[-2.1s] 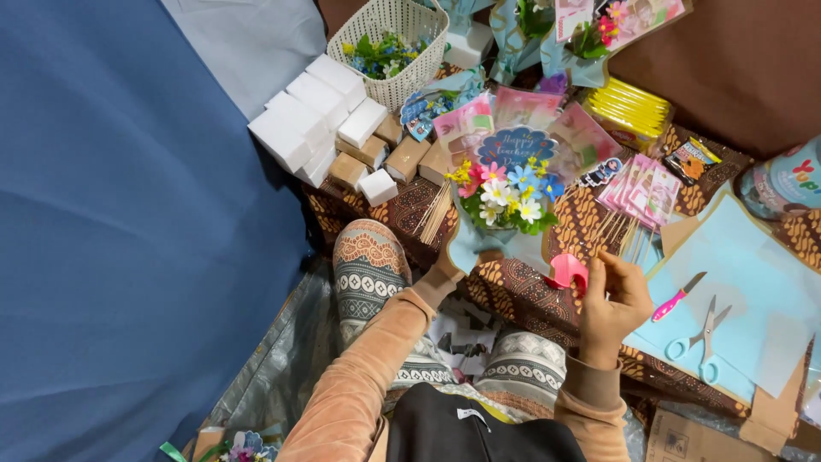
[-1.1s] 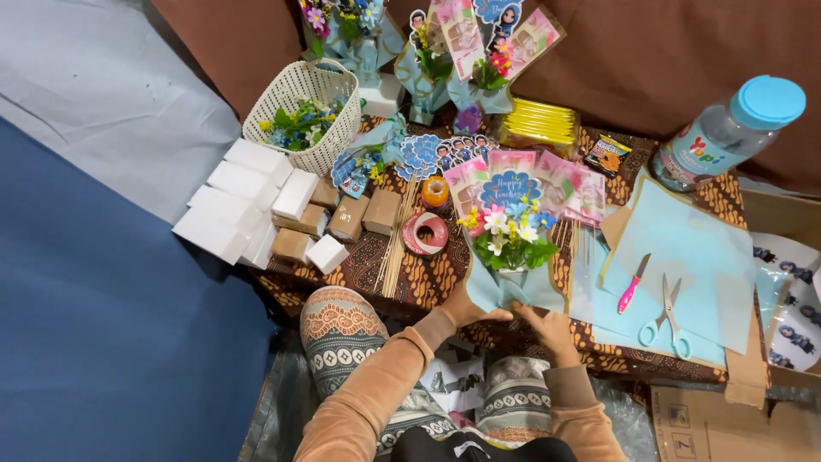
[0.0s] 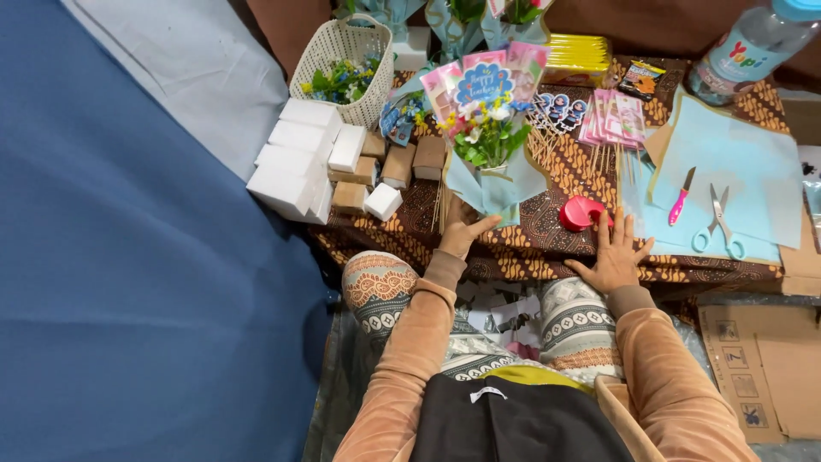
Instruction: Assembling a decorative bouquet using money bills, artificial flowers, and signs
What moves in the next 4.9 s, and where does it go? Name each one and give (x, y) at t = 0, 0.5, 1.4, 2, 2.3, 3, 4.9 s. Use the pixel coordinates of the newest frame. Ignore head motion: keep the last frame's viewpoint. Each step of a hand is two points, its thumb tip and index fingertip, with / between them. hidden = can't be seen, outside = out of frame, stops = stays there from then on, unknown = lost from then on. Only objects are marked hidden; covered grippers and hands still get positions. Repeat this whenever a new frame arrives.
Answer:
money and flower bouquet in blue wrapping: (489, 132) (532, 107) (522, 99) (614, 135) (607, 116) (596, 109) (615, 112)
left hand: (503, 219)/(474, 180) (542, 202)/(516, 166) (540, 192)/(515, 161) (590, 205)/(597, 173) (590, 180)/(578, 144) (566, 193)/(560, 160) (568, 162)/(563, 148)
right hand: (571, 261)/(604, 209) (586, 256)/(608, 207) (586, 280)/(587, 235) (618, 230)/(614, 201) (605, 215)/(608, 186) (593, 192)/(608, 168) (590, 220)/(578, 197)

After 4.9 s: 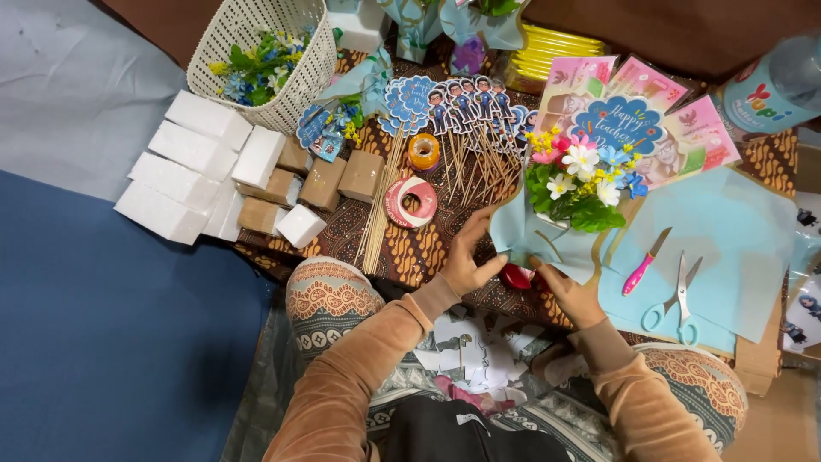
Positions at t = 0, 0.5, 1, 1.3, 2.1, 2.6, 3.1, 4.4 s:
money and flower bouquet in blue wrapping: (586, 176) (575, 187) (580, 189) (584, 181) (574, 176) (552, 170) (554, 176) (562, 182)
left hand: (511, 251)/(508, 231) (506, 246)/(515, 235) (511, 259)/(511, 236) (508, 256)/(513, 231) (517, 253)/(502, 239) (514, 254)/(506, 231) (522, 266)/(505, 240) (517, 255)/(496, 250)
right hand: (545, 282)/(534, 257) (544, 273)/(542, 256) (563, 271)/(559, 252) (524, 272)/(539, 252) (531, 270)/(542, 277) (538, 267)/(549, 241) (532, 275)/(538, 266) (538, 261)/(549, 261)

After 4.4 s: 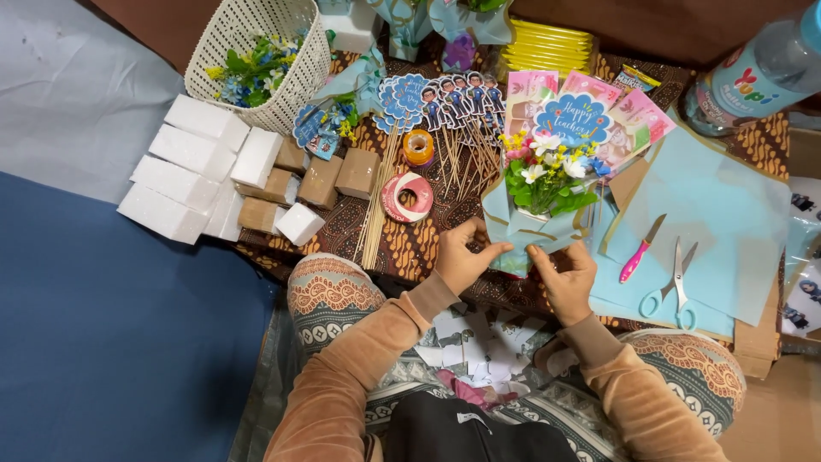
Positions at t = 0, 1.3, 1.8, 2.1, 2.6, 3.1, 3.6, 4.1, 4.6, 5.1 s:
money and flower bouquet in blue wrapping: (554, 171) (551, 171) (557, 171) (557, 169) (555, 169) (555, 171) (544, 166) (542, 167) (533, 162) (536, 159)
left hand: (511, 245)/(491, 241) (506, 240)/(489, 259) (504, 253)/(500, 257) (506, 249)/(502, 255) (510, 249)/(492, 231) (504, 244)/(493, 199) (505, 250)/(486, 196) (512, 258)/(489, 197) (512, 256)/(487, 196) (511, 256)/(485, 227)
right hand: (534, 251)/(544, 251) (532, 252)/(543, 254) (536, 249)/(546, 254) (537, 252)/(546, 256) (536, 261)/(546, 262) (538, 259)/(545, 262) (536, 262)/(544, 267) (529, 268)/(544, 273) (527, 267)/(541, 266) (533, 263)/(544, 264)

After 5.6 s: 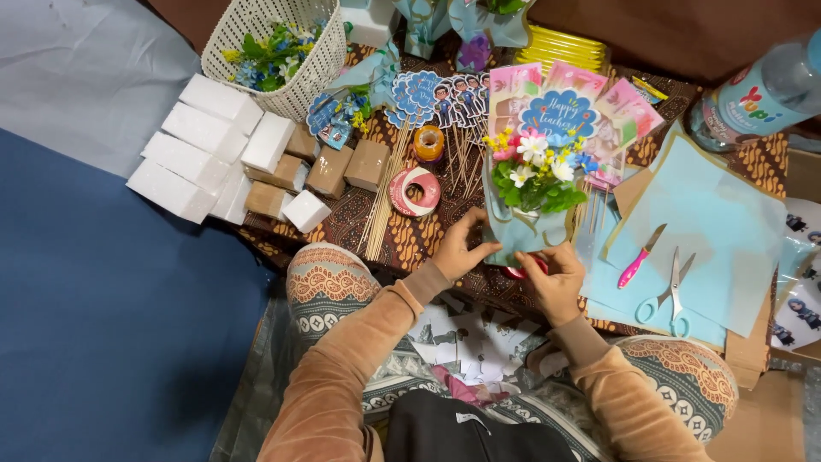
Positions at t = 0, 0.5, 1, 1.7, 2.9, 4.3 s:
money and flower bouquet in blue wrapping: (543, 164) (492, 218) (487, 222) (491, 216) (589, 211) (579, 209)
left hand: (503, 244)/(497, 227) (470, 276)/(463, 249) (473, 271)/(454, 262) (479, 266)/(444, 222) (486, 235)/(491, 202) (506, 282)/(509, 243)
right hand: (522, 257)/(531, 252) (486, 286)/(499, 285) (486, 283)/(494, 286) (476, 280)/(497, 271) (514, 290)/(532, 262) (585, 270)/(530, 269)

